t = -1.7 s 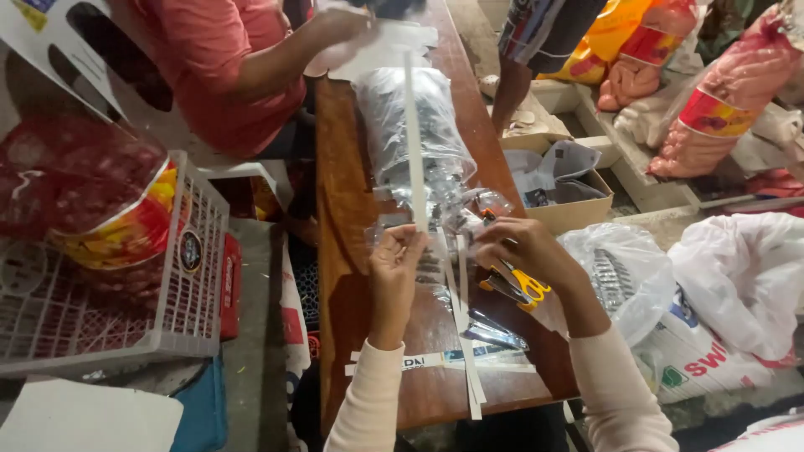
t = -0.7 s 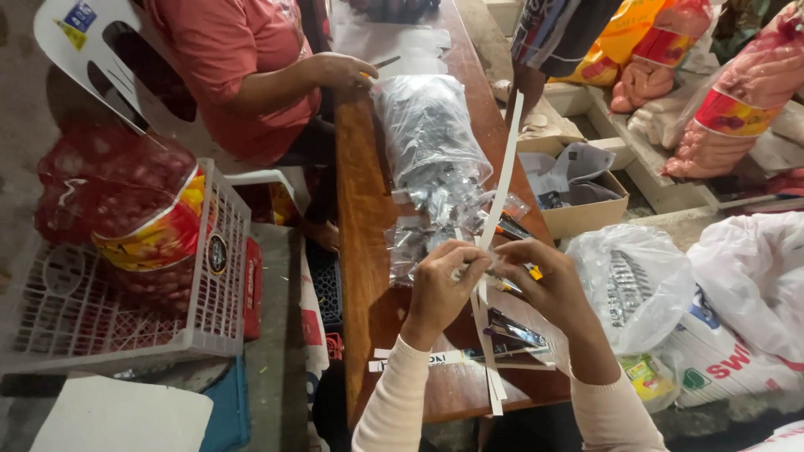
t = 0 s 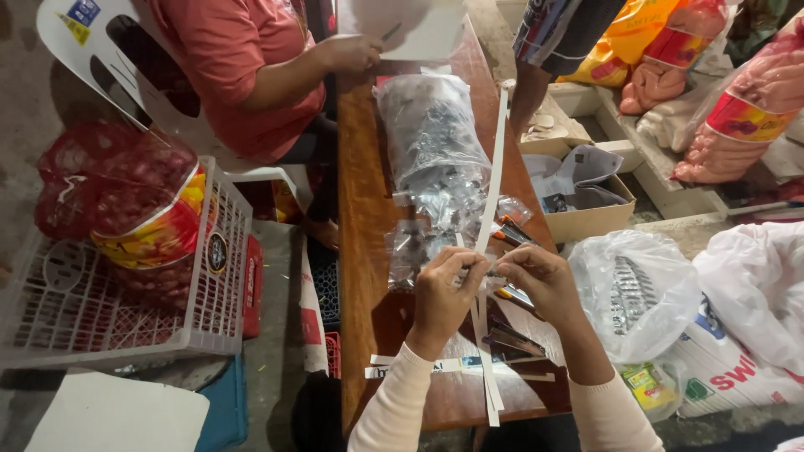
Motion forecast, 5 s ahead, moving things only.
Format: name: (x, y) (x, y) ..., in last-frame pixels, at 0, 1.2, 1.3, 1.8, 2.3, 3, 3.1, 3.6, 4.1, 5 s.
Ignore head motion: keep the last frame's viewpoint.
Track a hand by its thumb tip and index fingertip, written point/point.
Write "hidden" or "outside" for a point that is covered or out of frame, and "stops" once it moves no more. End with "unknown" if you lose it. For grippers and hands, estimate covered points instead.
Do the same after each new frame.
long white cardboard strip with sachets: (494, 191) (482, 197) (485, 201) (488, 203) (512, 194) (498, 200) (497, 199) (495, 206) (495, 203) (476, 200)
small clear sachet of peppercorns: (481, 271) (477, 261) (480, 254) (491, 260) (497, 258) (497, 265) (496, 264) (495, 264) (496, 264) (478, 261)
left hand: (488, 261)/(484, 263) (477, 269)/(473, 238) (478, 272)/(468, 234) (498, 272)/(479, 229) (503, 277)/(487, 232) (497, 265)/(493, 260) (496, 264)/(492, 259) (497, 261)/(495, 260) (494, 262)/(493, 260) (484, 259)/(481, 259)
right hand: (498, 266)/(499, 267) (496, 245)/(495, 242) (505, 239)/(503, 235) (493, 245)/(493, 241) (502, 252)/(500, 250) (519, 242)/(508, 243) (515, 248)/(508, 246) (509, 252)/(507, 252) (513, 247)/(507, 243) (491, 341)/(496, 316)

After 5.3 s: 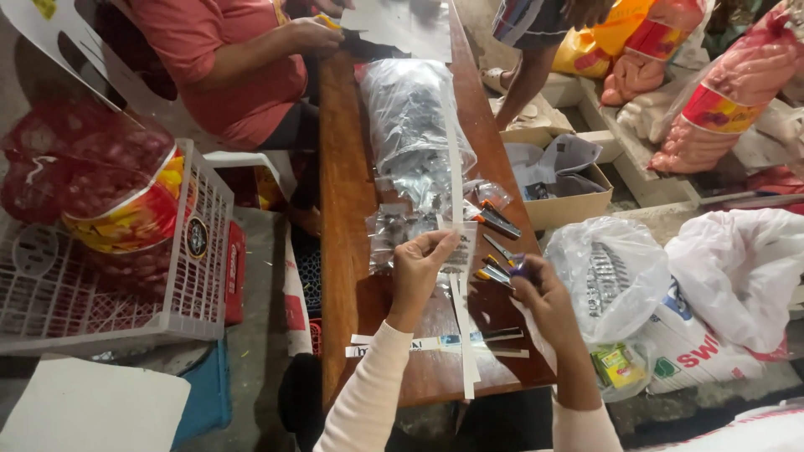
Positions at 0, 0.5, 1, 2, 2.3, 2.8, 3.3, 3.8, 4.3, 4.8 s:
long white cardboard strip with sachets: (457, 178) (452, 179) (466, 174) (508, 186) (518, 194) (419, 171) (364, 173) (378, 173) (430, 179) (487, 187)
purple stapler: (528, 274) (506, 221) (496, 226) (490, 236) (492, 240) (493, 294) (498, 313) stops
small clear sachet of peppercorns: (459, 240) (456, 236) (466, 242) (468, 244) (468, 247) (432, 229) (395, 227) (401, 228) hidden hidden
small clear sachet of peppercorns: hidden hidden hidden hidden hidden hidden (498, 195) (491, 193) (505, 196) (487, 240)
left hand: (461, 235)/(459, 235) (458, 232)/(456, 232) (467, 237)/(462, 234) (468, 246)/(469, 237) (470, 248)/(471, 241) (439, 222)/(436, 215) (381, 215)/(383, 222) (394, 216)/(392, 221) (440, 226)/(428, 216) (482, 251)/(475, 249)
right hand: (514, 285)/(520, 264) (496, 240)/(501, 206) (488, 244)/(486, 214) (473, 253)/(476, 229) (475, 252)/(480, 230) (492, 306)/(493, 280) (512, 197)/(512, 192) (496, 180)/(500, 183) (520, 195)/(515, 184) (498, 232)/(494, 223)

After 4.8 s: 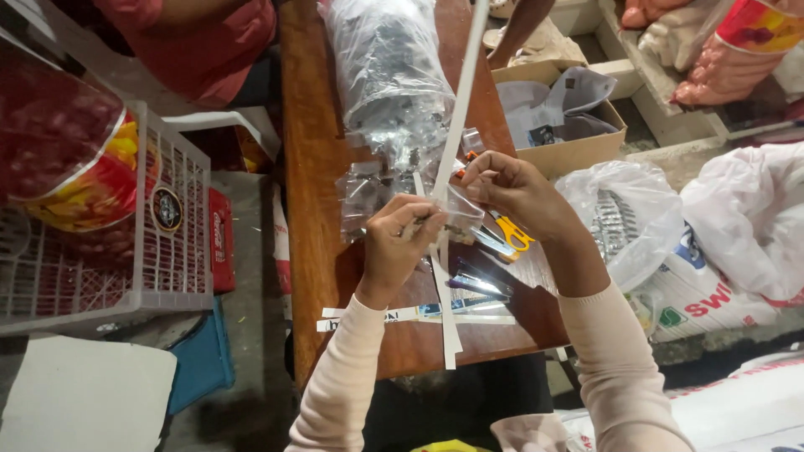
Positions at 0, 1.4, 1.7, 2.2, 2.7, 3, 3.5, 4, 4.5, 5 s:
long white cardboard strip with sachets: (452, 138) (445, 142) (446, 142) (439, 136) (431, 129) (431, 133) (431, 138) (431, 147) (441, 130) (472, 131)
purple stapler: (477, 282) (477, 282) (477, 282) (477, 282) (477, 282) (477, 282) (477, 282) (472, 275) (499, 201) (475, 212)
small clear sachet of peppercorns: (460, 201) (446, 196) (443, 199) (438, 211) (437, 207) (437, 207) (438, 208) (438, 204) (443, 210) (447, 214)
left hand: (449, 216)/(441, 213) (447, 221)/(412, 169) (444, 222)/(412, 169) (444, 213)/(439, 206) (440, 206)/(438, 201) (441, 204)/(438, 202) (443, 206)/(441, 202) (442, 204)/(441, 202) (445, 210)/(442, 203) (454, 216)/(451, 210)
right hand: (473, 191)/(468, 180) (444, 181)/(456, 180) (445, 185)/(456, 183) (441, 197)/(450, 197) (454, 204)/(452, 199) (453, 204)/(454, 202) (456, 203)/(458, 189) (469, 290)/(473, 264) (485, 226)/(486, 185) (456, 239)/(457, 198)

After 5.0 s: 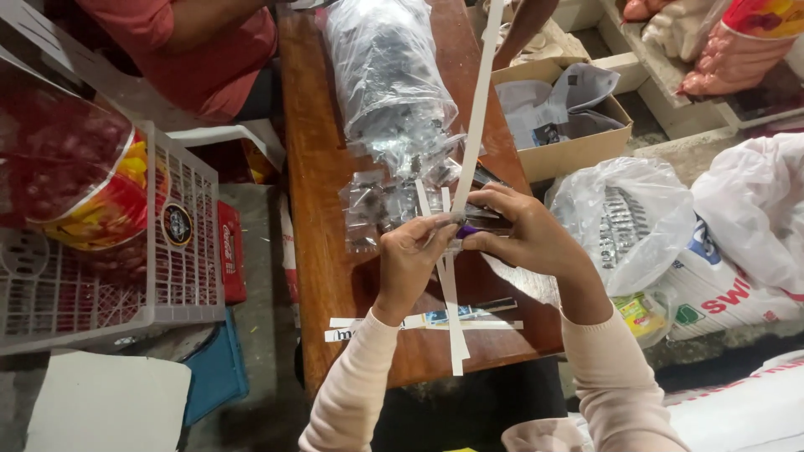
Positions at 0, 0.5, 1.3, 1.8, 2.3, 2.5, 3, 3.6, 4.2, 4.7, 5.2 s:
long white cardboard strip with sachets: (474, 141) (491, 151) (516, 172) (385, 136) (365, 141) (364, 134) (388, 175) (424, 151) (447, 152) (430, 170) (453, 156)
purple stapler: (480, 221) (473, 223) (472, 225) (482, 283) (488, 288) stops
small clear sachet of peppercorns: (452, 223) (450, 225) (450, 227) (411, 200) hidden hidden hidden hidden hidden hidden hidden
small clear sachet of peppercorns: hidden hidden hidden hidden (475, 146) (468, 146) (474, 136) (446, 216) (449, 223) (484, 192) (455, 209)
left hand: (459, 225)/(456, 219) (452, 230)/(455, 221) (457, 234)/(462, 226) (422, 202)/(413, 191) (390, 195)/(392, 191) (393, 198)/(392, 194) (392, 195)/(375, 174) (440, 219)/(438, 201) (449, 222)/(444, 223) (444, 226)/(436, 193) (466, 236)/(445, 191)
right hand: (462, 248)/(461, 207) (450, 245)/(468, 223) (457, 238)/(458, 214) (479, 289)/(481, 260) (486, 133)/(488, 136) (472, 145)/(475, 147) (488, 136)/(485, 119) (456, 216)/(457, 204) (455, 221)/(452, 209) (496, 184)/(496, 181) (449, 200)/(456, 196)

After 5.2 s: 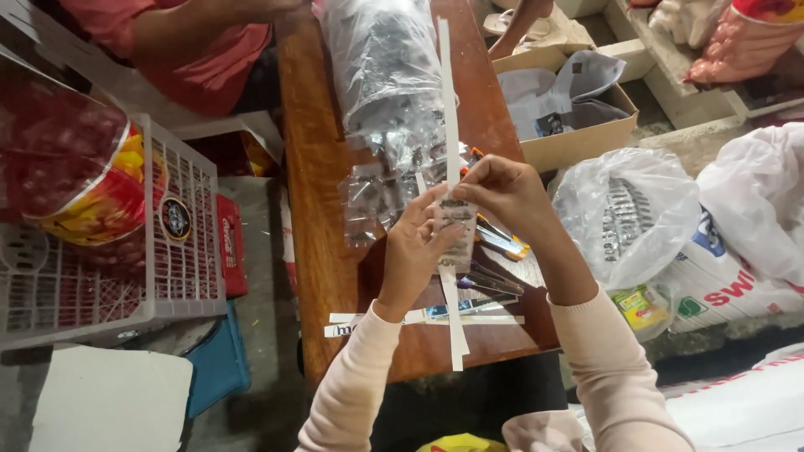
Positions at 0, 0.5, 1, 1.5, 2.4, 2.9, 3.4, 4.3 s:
long white cardboard strip with sachets: (452, 148) (450, 164) (446, 164) (445, 159) (442, 149) (434, 150) (428, 162) (476, 149)
purple stapler: (490, 281) (490, 281) (490, 281) (490, 281) (490, 281) (490, 281) (476, 278) (508, 214)
small clear sachet of peppercorns: (455, 202) (453, 210) (450, 220) (449, 221) (449, 213) (444, 210) (438, 209) (464, 226)
left hand: (466, 230)/(444, 184) (450, 217)/(443, 189) (453, 219)/(452, 211) (454, 220)/(452, 213) (452, 215)/(449, 208) (444, 208)/(444, 203) (438, 207)/(436, 206) (472, 225)/(468, 215)
right hand: (448, 193)/(456, 189) (448, 200)/(457, 191) (444, 209)/(451, 199) (443, 211)/(449, 199) (462, 207)/(462, 205) (488, 225)/(492, 212) (469, 299)/(474, 263) (488, 242)/(487, 194)

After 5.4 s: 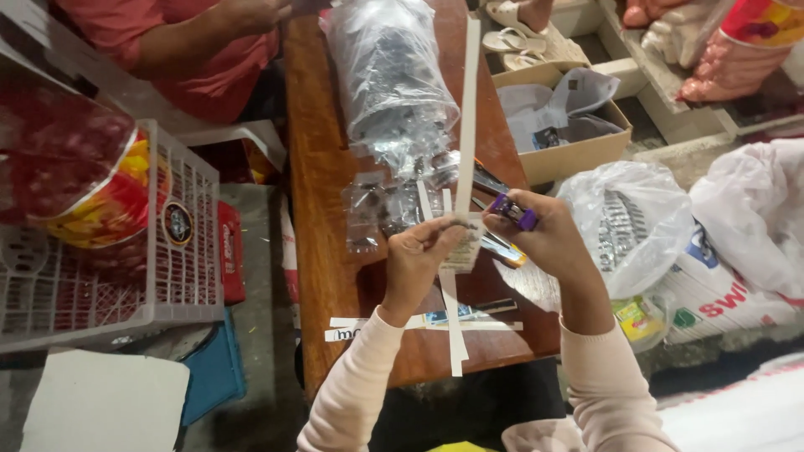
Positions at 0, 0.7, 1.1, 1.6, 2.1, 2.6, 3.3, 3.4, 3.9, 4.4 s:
long white cardboard strip with sachets: (467, 153) (474, 157) (497, 160) (511, 175) (523, 179) (345, 145) (352, 158) (348, 157) (364, 152) (441, 201)
purple stapler: (513, 212) (507, 214) (495, 237) (494, 231) (488, 230) (480, 268) (485, 279) stops
small clear sachet of peppercorns: (465, 227) (470, 226) (470, 230) (466, 231) (463, 233) (385, 194) hidden hidden hidden hidden
small clear sachet of peppercorns: hidden hidden hidden hidden hidden hidden (452, 170) (452, 168) (450, 164) (456, 224)
left hand: (468, 229)/(465, 220) (469, 228)/(464, 218) (476, 237)/(475, 224) (467, 238)/(470, 226) (465, 242)/(468, 229) (380, 194)/(374, 181) (367, 195)/(372, 198) (367, 196)/(372, 200) (379, 200)/(380, 193) (441, 212)/(461, 224)
right hand: (478, 224)/(490, 215) (482, 251)/(486, 190) (473, 255)/(475, 221) (465, 252)/(470, 221) (466, 246)/(471, 218) (476, 283)/(481, 254) (458, 193)/(439, 158) (459, 188)/(441, 158) (457, 146)/(451, 135) (475, 223)/(466, 225)

